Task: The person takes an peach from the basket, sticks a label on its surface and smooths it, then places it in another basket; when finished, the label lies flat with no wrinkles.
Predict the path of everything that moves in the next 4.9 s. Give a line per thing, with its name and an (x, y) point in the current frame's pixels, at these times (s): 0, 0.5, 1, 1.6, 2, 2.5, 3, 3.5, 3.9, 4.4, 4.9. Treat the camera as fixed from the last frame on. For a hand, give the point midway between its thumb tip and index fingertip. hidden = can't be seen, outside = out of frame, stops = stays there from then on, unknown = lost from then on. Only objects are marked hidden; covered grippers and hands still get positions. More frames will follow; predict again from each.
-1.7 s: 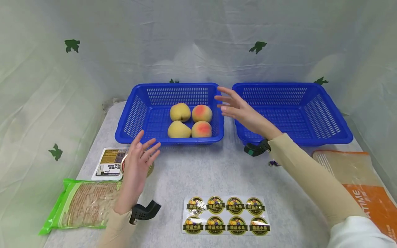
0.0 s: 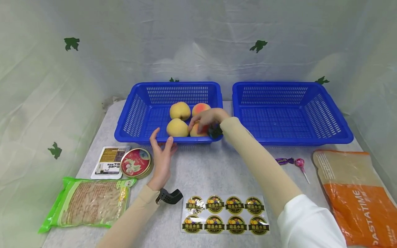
yellow peach with red blush: (199, 130) (196, 121) (198, 118) (210, 146) (217, 165) (212, 170) stops
left hand: (158, 133) (159, 133) (159, 134) (159, 134) (159, 134) (159, 134) (159, 134) (159, 134) (158, 134) (181, 182) (184, 210)
right hand: (188, 131) (186, 117) (193, 110) (207, 144) (211, 162) (206, 168) (209, 167) (207, 169) (211, 163) (205, 183) (193, 212)

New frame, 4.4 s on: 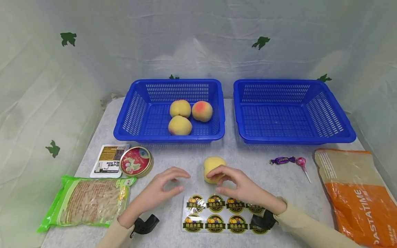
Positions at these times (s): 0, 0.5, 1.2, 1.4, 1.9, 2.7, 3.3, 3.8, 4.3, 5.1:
round black and gold label: (195, 204) (195, 204) (195, 204) (195, 204) (194, 204) (194, 209) (194, 212) (211, 190) (216, 171) (215, 169)
left hand: (181, 181) (184, 210) (184, 211) (185, 210) (184, 212) (182, 210) (182, 210) (184, 209) (192, 183) (207, 170)
right hand: (206, 183) (194, 212) (188, 223) (186, 225) (188, 220) (193, 206) (193, 206) (207, 183) (210, 163) (210, 163)

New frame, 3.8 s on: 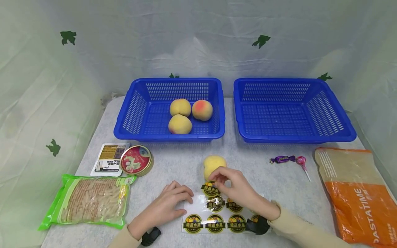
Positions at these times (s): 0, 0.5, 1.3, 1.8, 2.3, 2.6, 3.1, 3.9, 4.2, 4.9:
round black and gold label: (211, 189) (216, 170) (215, 168) (218, 168) stops
left hand: (184, 208) (192, 182) (207, 169) (206, 165) (207, 164) (208, 167) (211, 170) (208, 163) (207, 163) (215, 167)
right hand: (207, 182) (210, 162) (210, 162) (215, 166) (216, 164) (216, 165) (216, 163) (216, 168) (216, 169) (231, 164)

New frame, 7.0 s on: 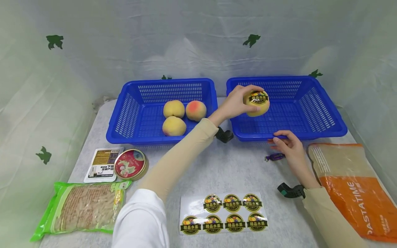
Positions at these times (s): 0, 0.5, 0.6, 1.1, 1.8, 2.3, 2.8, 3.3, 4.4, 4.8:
yellow peach with red blush: (257, 103) (256, 108) (256, 112) (260, 123) (257, 126) stops
round black and gold label: (258, 99) (258, 104) (259, 108) (263, 121) (260, 125) stops
left hand: (255, 100) (256, 106) (256, 109) (260, 124) (254, 123) (239, 111) (182, 109) (146, 135) (150, 133) (150, 134)
right hand: (269, 137) (268, 137) (268, 137) (269, 137) (269, 137) (269, 137) (261, 138) (220, 120) (163, 116) (162, 123)

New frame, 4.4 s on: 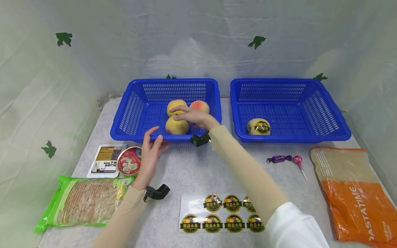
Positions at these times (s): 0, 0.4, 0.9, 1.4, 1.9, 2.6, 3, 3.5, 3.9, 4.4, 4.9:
yellow peach with red blush: (177, 125) (176, 126) (176, 125) (180, 113) (192, 107) (216, 136) (221, 156) (217, 165) stops
left hand: (154, 131) (154, 132) (154, 132) (154, 132) (154, 132) (155, 133) (155, 133) (155, 133) (155, 133) (158, 134) (192, 193)
right hand: (167, 115) (166, 122) (167, 121) (175, 107) (188, 100) (214, 129) (218, 150) (212, 162) (213, 162) (221, 159) (220, 171)

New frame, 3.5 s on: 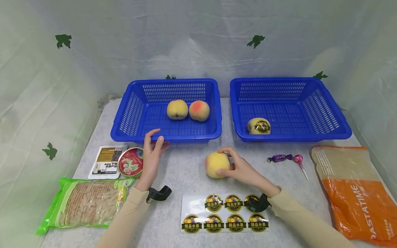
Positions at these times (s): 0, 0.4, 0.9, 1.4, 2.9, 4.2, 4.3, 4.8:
round black and gold label: (213, 203) (213, 203) (213, 203) (213, 203) (213, 205) (220, 186) (220, 189) (218, 195)
round black and gold label: (233, 203) (233, 203) (233, 203) (233, 203) hidden (235, 192) (236, 195) (234, 201)
left hand: (155, 134) (155, 133) (158, 135) (192, 193) (196, 208) (200, 203) (201, 202) (201, 205)
right hand: (212, 162) (214, 162) (221, 158) (220, 171) (210, 202) (217, 179) (217, 181) (217, 188)

